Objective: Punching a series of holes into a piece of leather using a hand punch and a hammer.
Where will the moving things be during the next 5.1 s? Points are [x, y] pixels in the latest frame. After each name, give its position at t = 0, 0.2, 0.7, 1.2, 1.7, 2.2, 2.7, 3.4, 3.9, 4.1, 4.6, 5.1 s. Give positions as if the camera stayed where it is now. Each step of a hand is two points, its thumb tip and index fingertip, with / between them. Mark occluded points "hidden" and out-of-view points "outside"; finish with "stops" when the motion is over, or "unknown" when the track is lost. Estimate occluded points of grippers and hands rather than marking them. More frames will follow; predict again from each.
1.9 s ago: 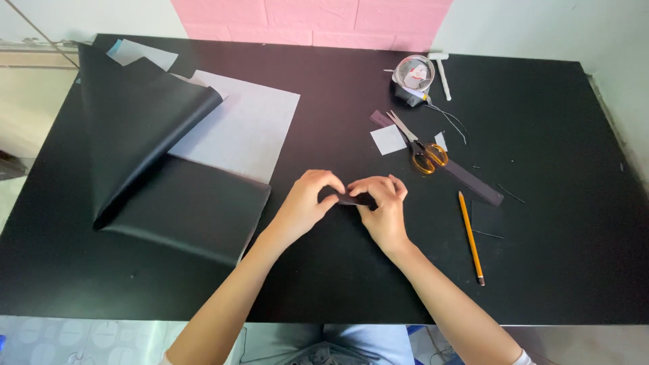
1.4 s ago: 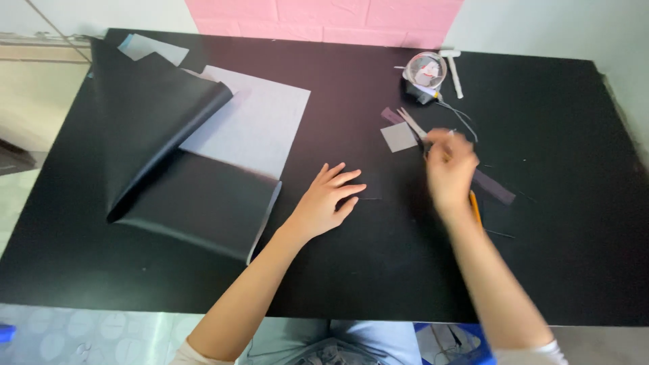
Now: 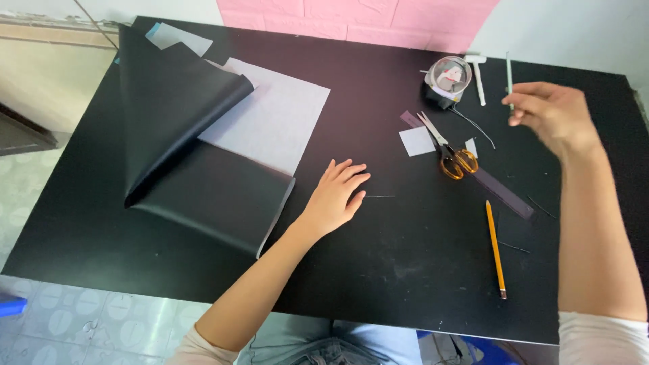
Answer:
small black leather piece: [373, 189] [374, 192] [381, 181] [378, 181] [380, 181] [380, 181] [380, 181] [381, 181] [380, 181] [381, 181] [380, 181] [390, 179]
metal hand punch: [509, 81] [483, 106] [392, 158] [387, 163] stops
left hand: [364, 191]/[370, 176] [367, 190]/[373, 178] [375, 177]/[376, 171] [373, 179]/[372, 174] [374, 178]/[375, 172] [374, 179]/[376, 173] [374, 178]/[375, 171] [374, 178]/[376, 173] [374, 178]/[376, 173] [373, 177]/[375, 172] [374, 179]/[376, 173] [380, 164]/[390, 154]
right hand: [510, 100]/[509, 94] [466, 127]/[466, 124] [383, 158]/[384, 169] [379, 167]/[381, 173] [379, 166]/[382, 174] [378, 167]/[381, 173] [378, 169]/[381, 174] [377, 168]/[382, 176] stops

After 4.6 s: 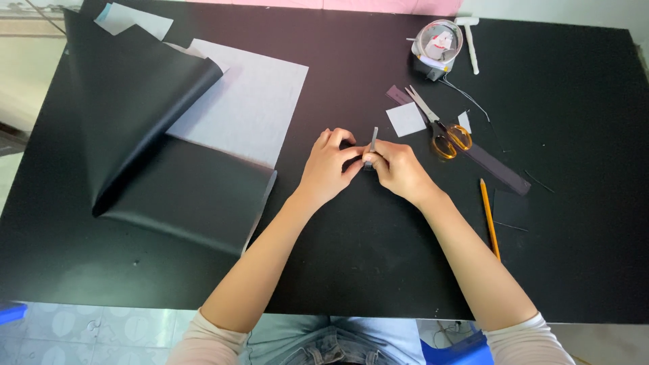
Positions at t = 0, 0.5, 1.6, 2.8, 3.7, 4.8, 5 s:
small white hammer: [471, 42] [471, 42] [471, 42] [404, 154] [395, 153] [392, 161] [393, 158]
left hand: [360, 162]/[362, 156] [364, 148]/[374, 137] [372, 156]/[371, 153] [371, 165]/[371, 160] stops
right hand: [362, 153]/[366, 161] [362, 155]/[367, 164] [478, 60]/[483, 67] [417, 198]/[417, 177] [407, 196]/[412, 180] [415, 197]/[408, 196] [413, 197]/[406, 197]

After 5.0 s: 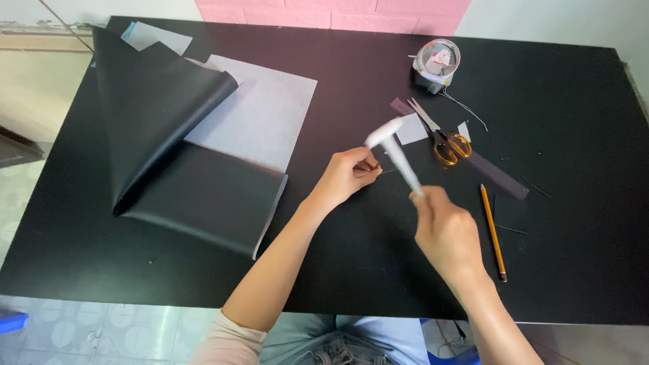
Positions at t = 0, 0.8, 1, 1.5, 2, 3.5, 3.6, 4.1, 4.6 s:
metal hand punch: [381, 160] [378, 159] [379, 159] [379, 158] [379, 161] [389, 165] [395, 164] [391, 164] [389, 164]
small white hammer: [400, 159] [423, 163] stops
right hand: [418, 198]/[411, 199] [431, 189]/[439, 196] [405, 168]/[425, 157] [383, 149]/[389, 169] [382, 155]/[390, 175] [385, 160]/[385, 167] [396, 156]/[392, 165] [388, 159]/[387, 166] [385, 161]/[387, 166]

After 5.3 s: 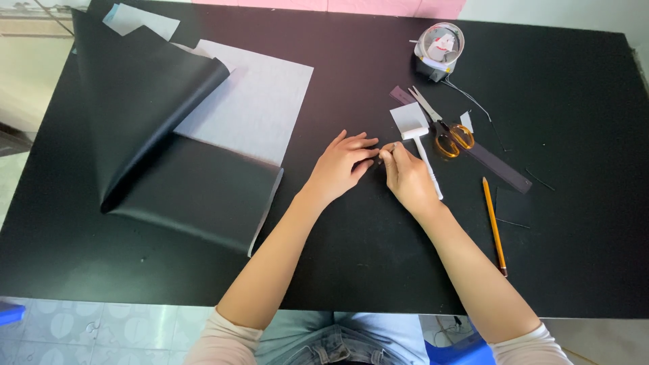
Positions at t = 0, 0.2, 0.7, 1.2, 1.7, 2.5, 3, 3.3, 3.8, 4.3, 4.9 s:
small white hammer: [423, 155] [423, 155] [423, 155] [423, 155] [427, 156] [445, 139] [441, 147] [414, 155] [436, 138] [408, 156] [406, 156]
left hand: [372, 163]/[379, 155] [372, 162]/[379, 155] [391, 150]/[392, 139] [386, 154]/[390, 145] [383, 157]/[383, 152] [381, 157]/[378, 154] [382, 157]/[379, 156] [384, 158]/[383, 156] stops
right hand: [378, 152]/[380, 158] [377, 153]/[380, 157] [382, 150]/[384, 160] [438, 145]/[435, 148] [432, 171]/[438, 170] [457, 162]/[453, 152] [435, 181]/[433, 170] [422, 182]/[422, 184] [432, 173]/[427, 174] [413, 186]/[415, 192] [413, 190]/[417, 193]

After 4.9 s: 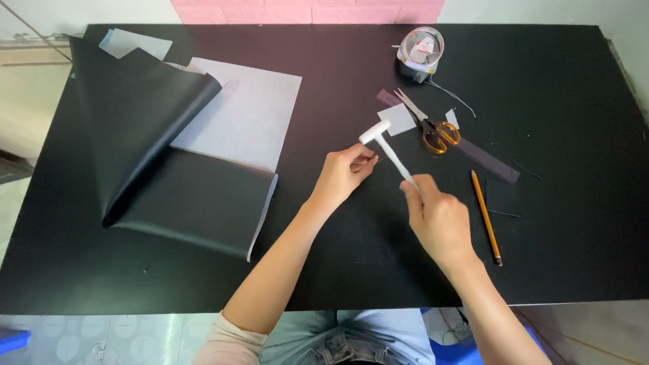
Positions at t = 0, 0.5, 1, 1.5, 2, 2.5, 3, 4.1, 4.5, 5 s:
metal hand punch: [375, 153] [377, 152] [375, 152] [373, 149] [372, 149] [378, 146] [374, 149] [379, 145] [379, 148] [394, 147]
small white hammer: [391, 155] [404, 146] [392, 156] [417, 141] [408, 144] stops
left hand: [377, 162]/[376, 157] [376, 162]/[376, 158] [375, 162]/[376, 158] [373, 158]/[373, 156] [369, 158]/[369, 157] [365, 166]/[369, 156] stops
right hand: [404, 189]/[408, 191] [414, 182]/[409, 186] [408, 187]/[406, 192] [419, 166]/[426, 179] [361, 159]/[373, 140] [371, 141]/[383, 158] [370, 141]/[379, 160] [372, 143]/[379, 161] [372, 147]/[380, 164] [399, 133]/[386, 150]

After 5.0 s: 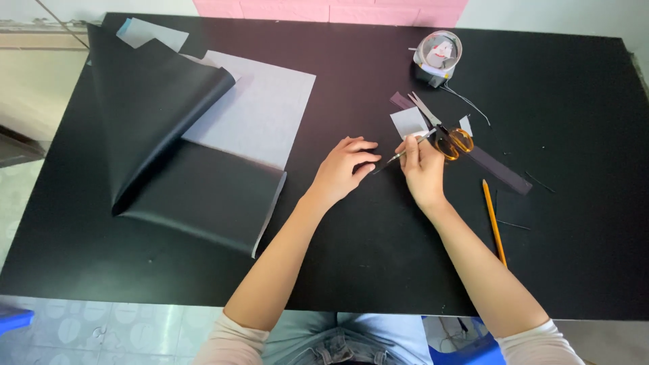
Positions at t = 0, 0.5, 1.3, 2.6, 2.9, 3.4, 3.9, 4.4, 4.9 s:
metal hand punch: [405, 151] [402, 149] [401, 150] [395, 151] [398, 151] [394, 149] [395, 151] [388, 156] [388, 155]
small white hammer: [419, 138] [419, 138] [419, 138] [419, 138] [431, 165] [439, 154] [436, 163] [416, 163] [413, 163]
left hand: [373, 166]/[378, 160] [372, 166]/[379, 160] [372, 166]/[378, 160] [399, 151]/[400, 143] [398, 158]/[400, 151] [393, 160]/[394, 155] [396, 163]/[393, 156] stops
right hand: [411, 137]/[396, 153] [401, 139]/[392, 157] [399, 139]/[391, 156] [384, 150]/[387, 159] [430, 147]/[428, 148] [438, 162]/[445, 165] [433, 190]/[419, 182] [427, 188]/[419, 186] [423, 190]/[419, 198]

